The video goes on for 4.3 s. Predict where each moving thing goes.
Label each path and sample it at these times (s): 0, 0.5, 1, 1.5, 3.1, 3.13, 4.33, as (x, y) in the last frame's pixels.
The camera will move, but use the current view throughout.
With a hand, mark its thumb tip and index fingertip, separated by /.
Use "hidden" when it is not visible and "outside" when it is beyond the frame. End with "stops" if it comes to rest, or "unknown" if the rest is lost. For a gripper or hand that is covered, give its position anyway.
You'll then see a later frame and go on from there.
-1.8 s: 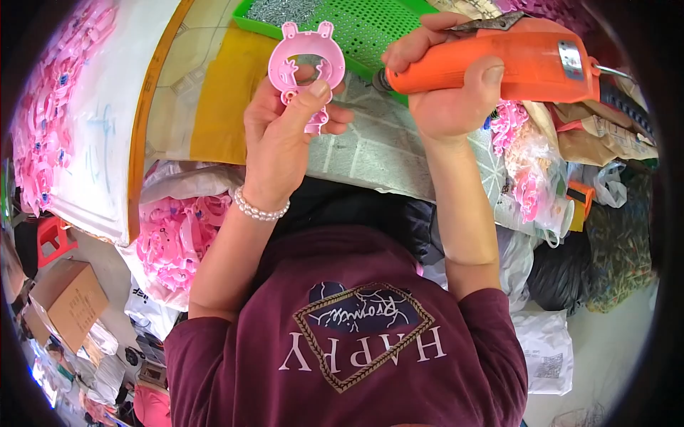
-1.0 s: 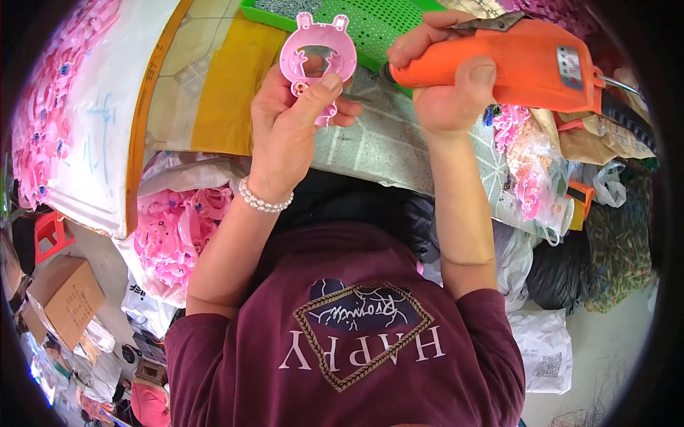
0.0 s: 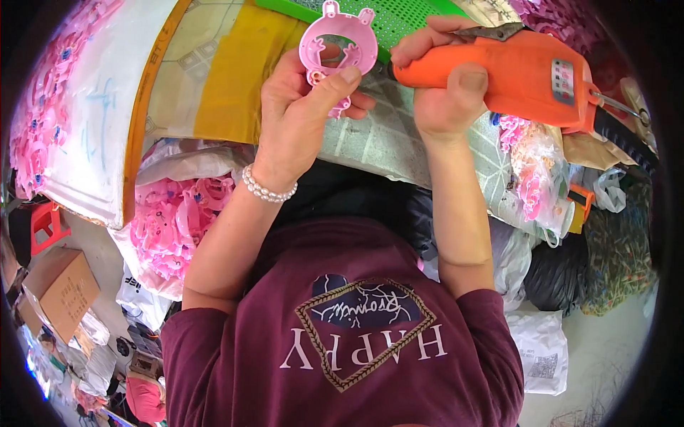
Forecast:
orange electric screwdriver: (499, 75) (523, 105) (552, 145) (554, 176) (542, 185) (543, 186) (557, 207)
pink pig-shaped toy shell: (337, 58) (338, 60) (367, 83) (372, 98) (388, 123) (388, 123) (405, 133)
left hand: (353, 69)/(344, 51) (355, 69)/(346, 53) (390, 126)/(368, 81) (396, 143)/(378, 97) (393, 151)/(389, 103) (393, 151)/(389, 103) (419, 159)/(407, 136)
right hand: (475, 74)/(431, 22) (556, 126)/(474, 38) (601, 201)/(521, 66) (588, 225)/(522, 91) (571, 240)/(519, 110) (571, 240)/(519, 111) (588, 289)/(569, 145)

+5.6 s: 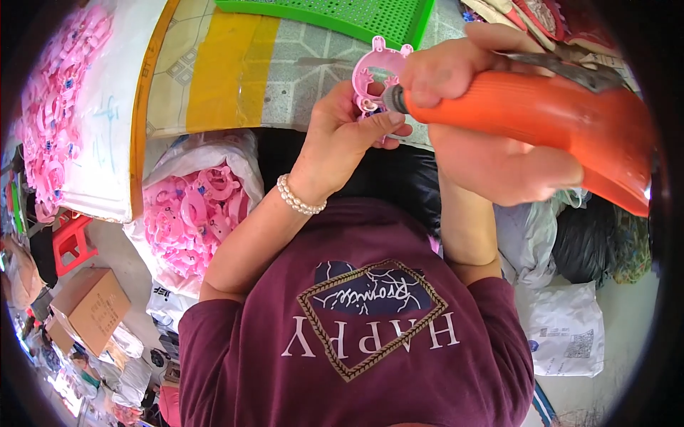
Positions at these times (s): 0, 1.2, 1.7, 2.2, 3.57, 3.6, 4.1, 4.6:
orange electric screwdriver: (529, 115) (520, 85) (515, 84) (535, 30) outside outside outside (508, 28)
pink pig-shaped toy shell: hidden hidden hidden (80, 134) (336, 57) (337, 58) (329, 55) (336, 55)
left hand: (396, 111)/(389, 95) (145, 243)/(123, 225) (70, 138)/(71, 170) (84, 133)/(85, 130) (361, 83)/(342, 56) (362, 83)/(343, 56) (355, 80)/(339, 58) (359, 78)/(345, 55)
right hand: (590, 208)/(492, 32) (545, 105)/(471, 32) (538, 103)/(468, 27) (549, 46)/outside outside outside unknown

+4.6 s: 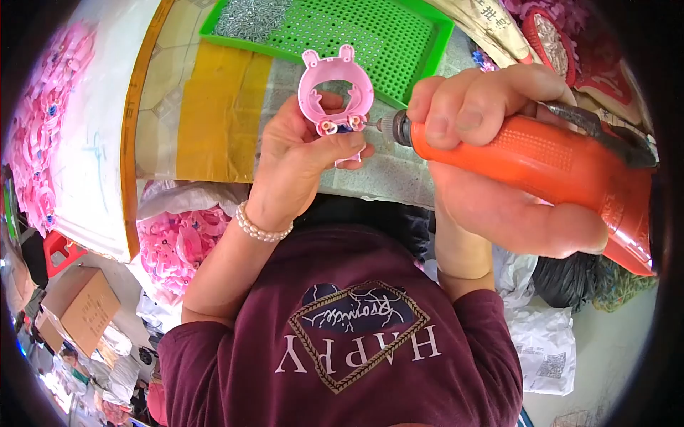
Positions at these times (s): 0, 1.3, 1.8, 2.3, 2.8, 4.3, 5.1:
orange electric screwdriver: (534, 160) (517, 47) (503, 36) (538, 71) (520, 187) (530, 152) (537, 165)
pink pig-shaped toy shell: (337, 105) (325, 99) (329, 102) (335, 105) (342, 103) (208, 219) hidden
left hand: (358, 136)/(346, 103) (357, 133)/(336, 97) (358, 135)/(340, 100) (362, 138)/(346, 109) (361, 132)/(346, 105) (217, 249)/(192, 211) (126, 226)/(118, 206)
right hand: (606, 281)/(538, 66) (549, 85)/(483, 1) (529, 56)/outside (592, 123)/(502, 8) (575, 294)/(524, 86) (595, 212)/(508, 67) (551, 197)/(510, 86)

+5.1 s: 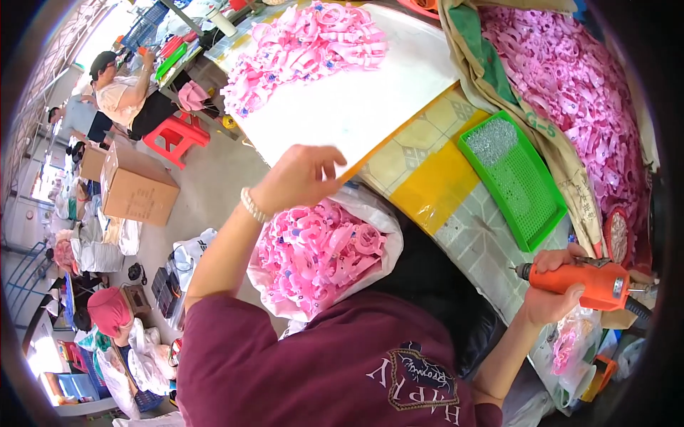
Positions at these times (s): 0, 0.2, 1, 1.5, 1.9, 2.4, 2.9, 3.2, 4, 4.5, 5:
orange electric screwdriver: (578, 282) (579, 277) (574, 279) (569, 275) (567, 278) (567, 273) (566, 271) (568, 269) (573, 274) (598, 229) (590, 199)
pink pig-shaped toy shell: hidden hidden hidden hidden hidden hidden hidden hidden (444, 151) (480, 223) (494, 242)
left hand: (335, 182)/(340, 168) (320, 142)/(316, 131) (288, 91)/(265, 66) (298, 71)/(298, 32) (293, 73)/(298, 49) (270, 70)/(276, 28) (272, 72)/(279, 40) (286, 70)/(279, 40) (436, 140)/(459, 148) (485, 222)/(492, 221) (493, 258)/(501, 234)
right hand: (581, 292)/(578, 243) (580, 288)/(579, 241) (576, 287)/(568, 242) (571, 280)/(563, 241) (570, 281)/(561, 244) (568, 277)/(559, 241) (567, 274)/(557, 239) (569, 271)/(559, 237) (570, 279)/(562, 240) (593, 222)/(583, 199) (594, 186)/(587, 177)

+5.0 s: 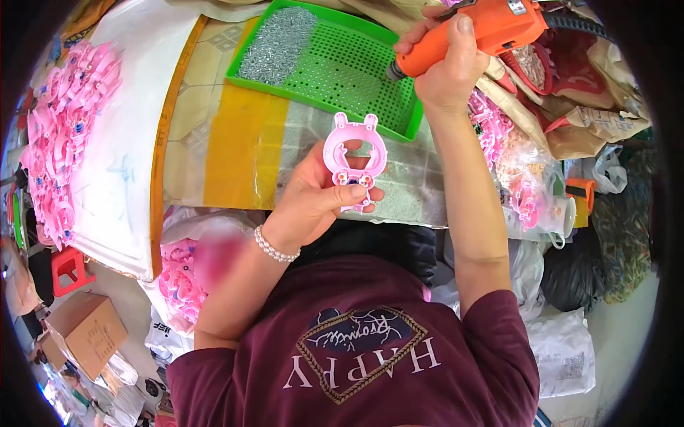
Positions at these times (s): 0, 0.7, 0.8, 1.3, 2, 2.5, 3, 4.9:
orange electric screwdriver: (470, 34) (467, 38) (468, 39) (523, 110) (495, 159) (499, 150) (501, 170) (513, 81)
left hand: (365, 184)/(361, 142) (370, 177)/(357, 138) (369, 178)/(356, 139) (373, 172)/(357, 143) unknown
right hand: (469, 14)/(449, 7) (466, 18)/(445, 9) (469, 18)/(446, 8) (587, 114)/(490, 42) (562, 190)/(446, 79) (551, 179)/(446, 87) (528, 203)/(428, 110) (561, 84)/(484, 34)

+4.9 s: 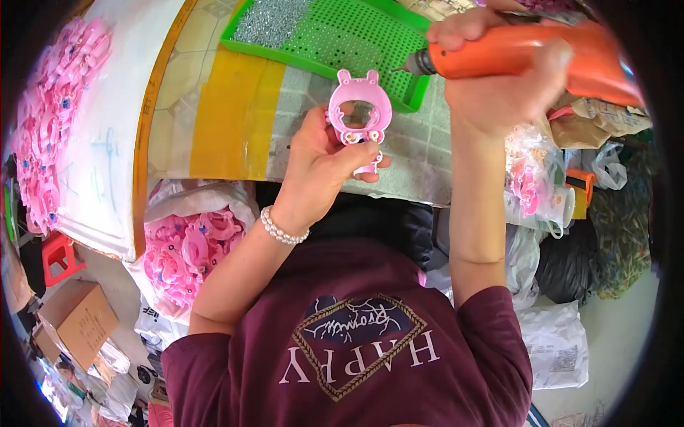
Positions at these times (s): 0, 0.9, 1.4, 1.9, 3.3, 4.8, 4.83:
orange electric screwdriver: (529, 57) (504, 119) (501, 123) (496, 130) (516, 84) (552, 19) (552, 19)
left hand: (375, 141)/(358, 117) (378, 141)/(361, 115) (379, 142)/(362, 116) (378, 142)/(359, 117) (226, 279)/(182, 246) (156, 237)/(117, 212) (155, 239)/(117, 212)
right hand: (577, 66)/(501, 8) (580, 181)/(453, 44) (579, 188)/(450, 46) (541, 174)/(417, 78) (522, 75)/(467, 34) (458, 112)/(513, 89) (432, 140)/(477, 95)

